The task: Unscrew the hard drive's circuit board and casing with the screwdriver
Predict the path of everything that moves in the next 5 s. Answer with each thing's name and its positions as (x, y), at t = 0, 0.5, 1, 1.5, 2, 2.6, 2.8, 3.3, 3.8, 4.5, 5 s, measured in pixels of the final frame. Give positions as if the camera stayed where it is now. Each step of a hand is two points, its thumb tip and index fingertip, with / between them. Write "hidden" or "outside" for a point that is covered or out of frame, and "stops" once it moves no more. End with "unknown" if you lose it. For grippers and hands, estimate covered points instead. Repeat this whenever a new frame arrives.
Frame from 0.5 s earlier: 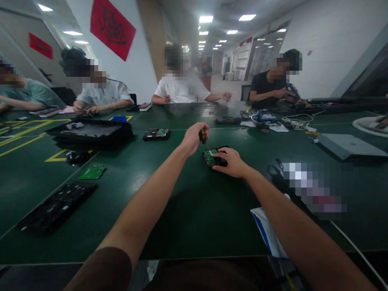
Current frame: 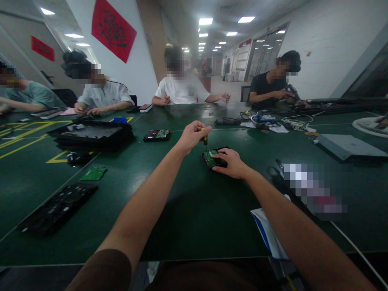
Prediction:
left hand: (212, 128)/(206, 130) (211, 129)/(213, 130) (208, 128)/(210, 129) (210, 128)/(209, 132) (207, 128)/(206, 132) (207, 128)/(205, 132) (208, 128)/(207, 130) (204, 126)/(205, 129) (205, 125)/(208, 126) (208, 126)/(210, 130) (208, 127)/(209, 127)

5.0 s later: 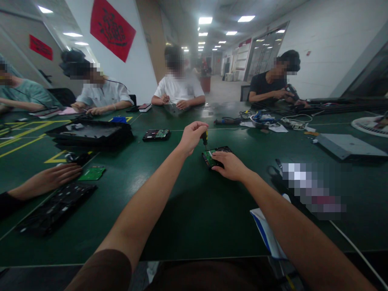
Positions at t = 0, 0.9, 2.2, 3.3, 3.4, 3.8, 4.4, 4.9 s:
left hand: (207, 127)/(208, 127) (204, 127)/(206, 129) (207, 128)/(210, 132) stops

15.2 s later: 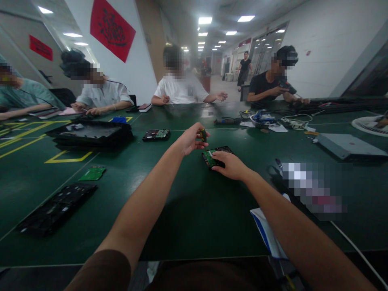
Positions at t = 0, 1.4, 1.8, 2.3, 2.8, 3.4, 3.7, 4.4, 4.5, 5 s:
right hand: (213, 168)/(210, 158) (213, 168)/(210, 157) (213, 168)/(210, 157) (213, 168)/(210, 157) (213, 168)/(210, 157) (213, 168)/(210, 157) (213, 168)/(211, 157) (213, 168)/(210, 157) (213, 169)/(211, 157) (228, 147)/(228, 145)

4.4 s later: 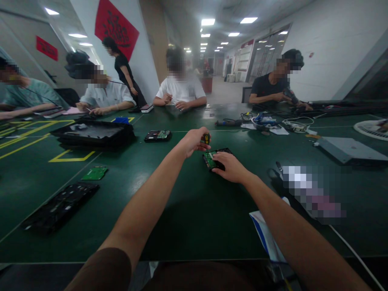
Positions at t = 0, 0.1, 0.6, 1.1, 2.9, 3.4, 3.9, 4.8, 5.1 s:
black and yellow screwdriver: (206, 139) (207, 139) (205, 136) (205, 134) (219, 160) (217, 162) (218, 164) (205, 183) (234, 152)
hard drive with green circuit board: (218, 159) (217, 159) (218, 159) (213, 163) (200, 169) (200, 170) (200, 173) (188, 190) (188, 194)
long black plastic panel: (61, 206) (61, 206) (61, 206) (61, 206) hidden (70, 201) (103, 187) (199, 160) (210, 161)
small green circuit board: (95, 173) (95, 173) (95, 173) (95, 173) (95, 173) (95, 173) (125, 163) (213, 148) (226, 152)
left hand: (209, 131)/(211, 136) (210, 131)/(211, 135) (208, 125)/(208, 130) (207, 123)/(207, 129) unknown
right hand: (213, 170)/(211, 159) (213, 170)/(211, 159) (229, 149)/(228, 146) (224, 150)/(222, 147) (212, 162)/(214, 164) (211, 167)/(208, 164) (211, 171)/(210, 169) (201, 196)/(204, 188) (229, 155)/(233, 156)

